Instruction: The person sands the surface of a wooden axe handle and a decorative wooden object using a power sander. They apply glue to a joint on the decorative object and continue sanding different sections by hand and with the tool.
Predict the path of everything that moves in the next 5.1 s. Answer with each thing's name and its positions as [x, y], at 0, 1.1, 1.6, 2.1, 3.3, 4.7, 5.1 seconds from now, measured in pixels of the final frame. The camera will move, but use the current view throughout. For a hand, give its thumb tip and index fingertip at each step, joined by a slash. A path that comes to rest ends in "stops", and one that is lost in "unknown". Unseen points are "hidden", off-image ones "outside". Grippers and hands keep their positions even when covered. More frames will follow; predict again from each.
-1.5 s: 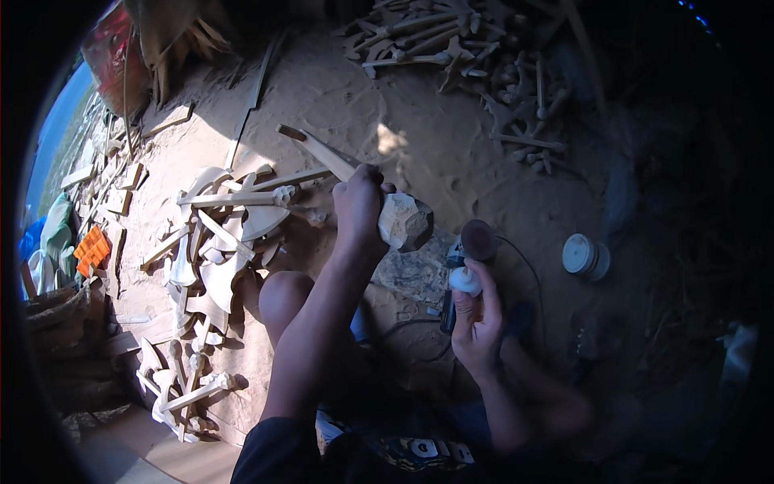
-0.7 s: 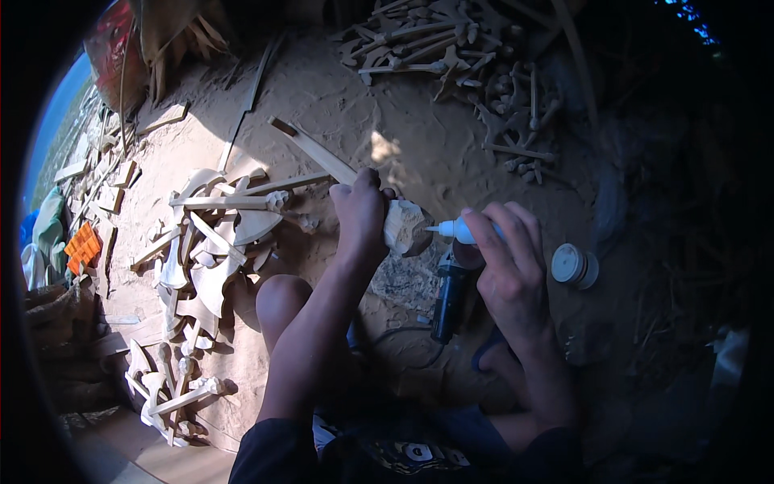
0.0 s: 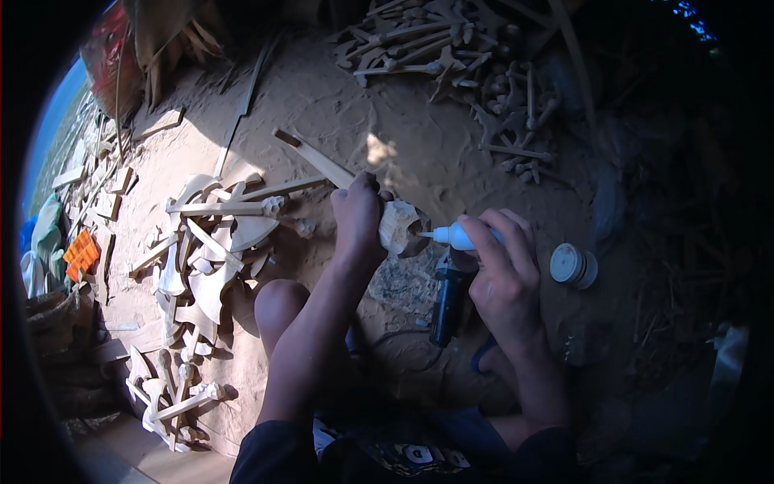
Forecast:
carved wooden axe: [329, 168] [323, 175] [314, 171] [293, 160] [399, 189] [407, 189] [422, 180]
small white glue bottle: [461, 236] [389, 315] stops
angle grinder with sanding disc: [449, 294] [449, 294] [435, 321] [437, 339] [646, 376] [631, 375] [635, 380]
left hand: [372, 177]/[380, 182] [368, 182]/[372, 189] [362, 174]/[353, 187] [341, 160]/[334, 175] [438, 205]/[429, 213] [442, 204]/[425, 202] [441, 202]/[436, 222]
right hand: [487, 248]/[470, 220] [384, 320]/[395, 310] [442, 317]/[458, 308] [451, 316]/[436, 319] [528, 351]/[557, 311] [510, 360]/[540, 317] [555, 339]/[556, 319]

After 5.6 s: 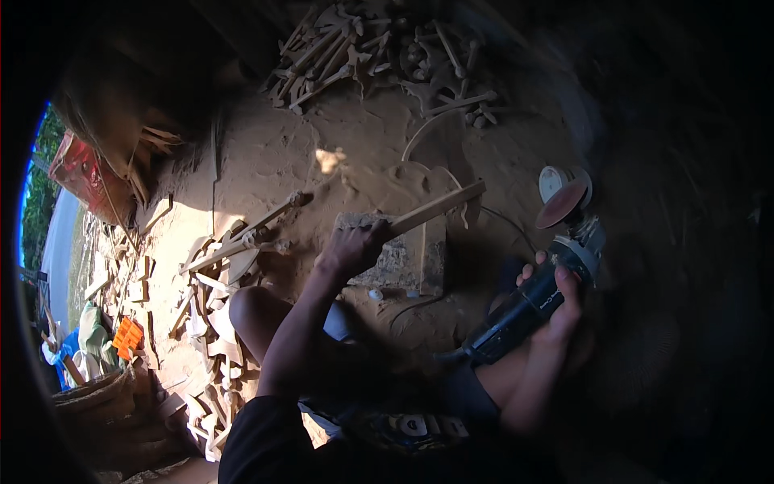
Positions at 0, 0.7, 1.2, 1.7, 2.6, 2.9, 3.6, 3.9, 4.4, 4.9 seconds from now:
carved wooden axe: [411, 219] [420, 266] [398, 280] [415, 260] [403, 278] [408, 255] [404, 270] [386, 283] [435, 260] [409, 271]
angle grinder with sanding disc: [544, 288] [542, 296] [418, 282] [369, 294] [425, 266] [452, 252] [481, 246] [410, 278] [398, 283] [458, 246]
left hand: [378, 238]/[381, 227] [383, 284]/[381, 270] [361, 290]/[372, 296] [354, 290]/[361, 300] [353, 289]/[366, 303] [352, 284]/[367, 301] [341, 289]/[350, 305] [344, 288]/[355, 295] [349, 288]/[354, 303] [348, 290]/[353, 307]
right hand: [561, 271]/[552, 246] [551, 278]/[546, 256] [409, 296]/[429, 256] [372, 304]/[375, 261] [424, 281]/[435, 241] [449, 266]/[462, 229] [462, 251]/[491, 216] [410, 292]/[419, 249] [399, 296]/[403, 255] [455, 257]/[472, 223]

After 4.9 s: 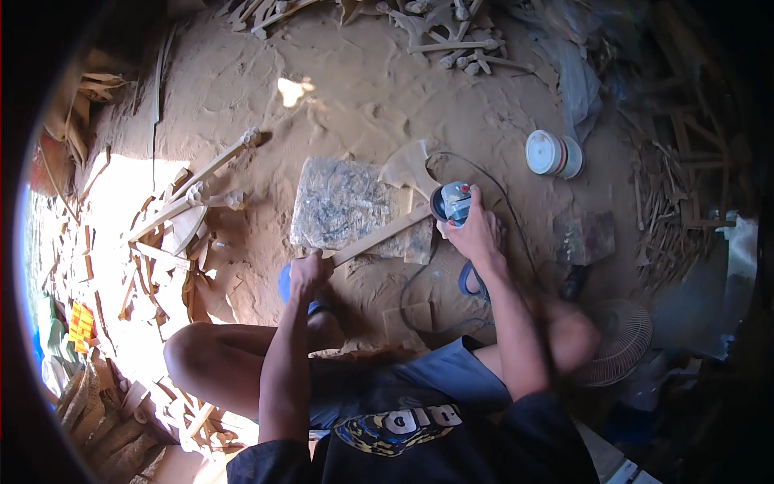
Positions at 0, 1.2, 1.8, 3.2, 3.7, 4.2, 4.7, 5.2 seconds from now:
carved wooden axe: [389, 230] [375, 221] [395, 211] [396, 234] [384, 239] [402, 225] [387, 237] [383, 234]
angle grinder with sanding disc: [457, 212] [476, 193] [546, 235] [367, 276] [447, 235] [383, 269] [465, 228] [465, 217]
left hand: [317, 251]/[322, 271] [313, 249]/[316, 266] [344, 283]/[341, 253] [307, 259]/[319, 270] [307, 259]/[316, 273] [300, 260]/[307, 273] [302, 255]/[316, 273] [296, 252]/[309, 276]
right hand: [453, 224]/[476, 187] [478, 217]/[503, 188] [572, 212]/[544, 201] [372, 296]/[376, 243] [436, 249]/[460, 208] [387, 285]/[398, 239] [456, 238]/[481, 208] [452, 231]/[481, 200]

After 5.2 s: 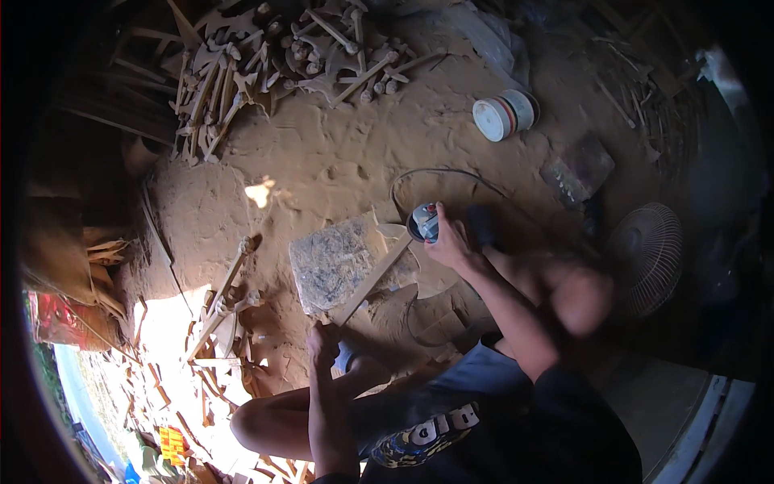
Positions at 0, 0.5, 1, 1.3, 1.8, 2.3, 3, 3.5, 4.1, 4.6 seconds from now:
carved wooden axe: [376, 273] [371, 281] [385, 268] [383, 266] [370, 282] [370, 303] [374, 283] [324, 288] [345, 285] [351, 306]
angle grinder with sanding disc: [427, 225] [415, 236] [464, 205] [513, 181] [452, 218] [376, 288] [416, 222] [452, 227] [417, 251] [396, 284]
left hand: [313, 320]/[331, 334] [314, 322]/[331, 333] [363, 318]/[349, 313] [374, 316]/[369, 304] [385, 337]/[380, 344] [368, 340]/[366, 344] [371, 336]/[369, 327] [358, 306]/[362, 312] [376, 307]/[376, 307] [379, 317]/[382, 326]
right hand: [421, 243]/[433, 203] [413, 255]/[423, 212] [447, 213]/[472, 170] [487, 187]/[519, 150] [438, 234]/[458, 185] [386, 303]/[376, 259] [407, 232]/[419, 190] [433, 197]/[453, 163] [398, 262]/[417, 205] [382, 302]/[396, 241]

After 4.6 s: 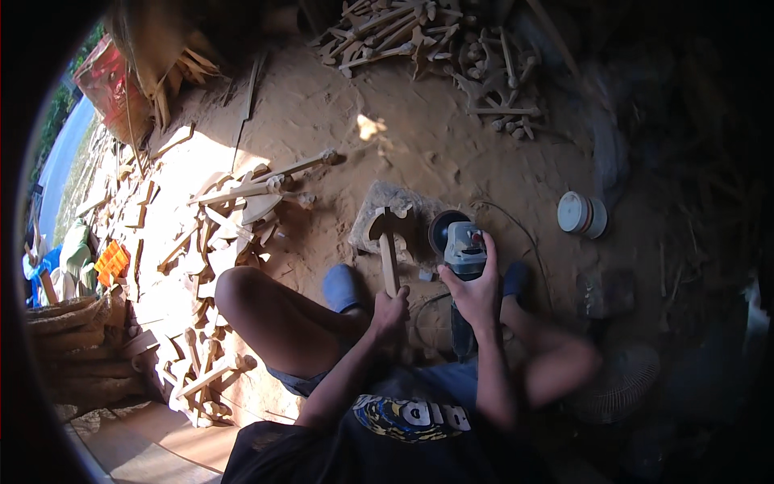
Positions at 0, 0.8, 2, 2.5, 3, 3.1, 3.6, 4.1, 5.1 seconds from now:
carved wooden axe: [389, 263] [368, 258] [386, 265] [387, 262] [385, 263] [389, 263] [383, 257] [375, 239] [321, 239]
angle grinder with sanding disc: [466, 264] [532, 270] [410, 247] [407, 235] [405, 248] [410, 249] [412, 214] [510, 229] [431, 248]
left hand: [405, 287]/[402, 296] [380, 268]/[375, 283] [401, 286]/[397, 295] [401, 289]/[398, 297] [401, 288]/[398, 296] [403, 288]/[400, 296] [378, 277]/[381, 273] [360, 189]/[363, 192] [398, 236]/[395, 224]
right hand: [446, 269]/[486, 234] [518, 261]/[555, 245] [394, 260]/[423, 217] [388, 245]/[423, 207] [390, 260]/[420, 218] [392, 260]/[422, 220] [398, 228]/[422, 184] [491, 236]/[527, 191] [418, 261]/[447, 217]

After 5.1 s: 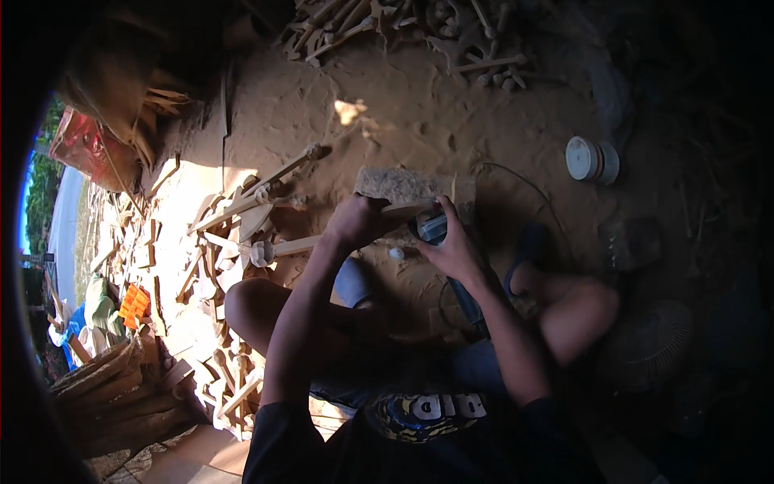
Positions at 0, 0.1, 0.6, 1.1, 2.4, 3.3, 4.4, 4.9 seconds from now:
carved wooden axe: [317, 242] [322, 237] [320, 233] [324, 210] [350, 183] [353, 180] [389, 205] [400, 216]
angle grinder with sanding disc: [433, 230] [439, 228] [433, 227] [443, 231] [412, 242] [419, 253] [481, 222] [538, 219]
left hand: [396, 224]/[391, 211] [401, 223]/[394, 209] [399, 227]/[392, 215] [404, 232]/[389, 216] [371, 224]/[366, 222] [376, 225]/[370, 221] [344, 225]/[343, 224] [316, 185]/[328, 191]
right hand: [422, 246]/[445, 193] [426, 245]/[450, 195] [425, 241]/[445, 192] [434, 248]/[453, 196] [410, 260]/[419, 208] [419, 271]/[424, 220] [467, 237]/[492, 186] [517, 226]/[557, 181]

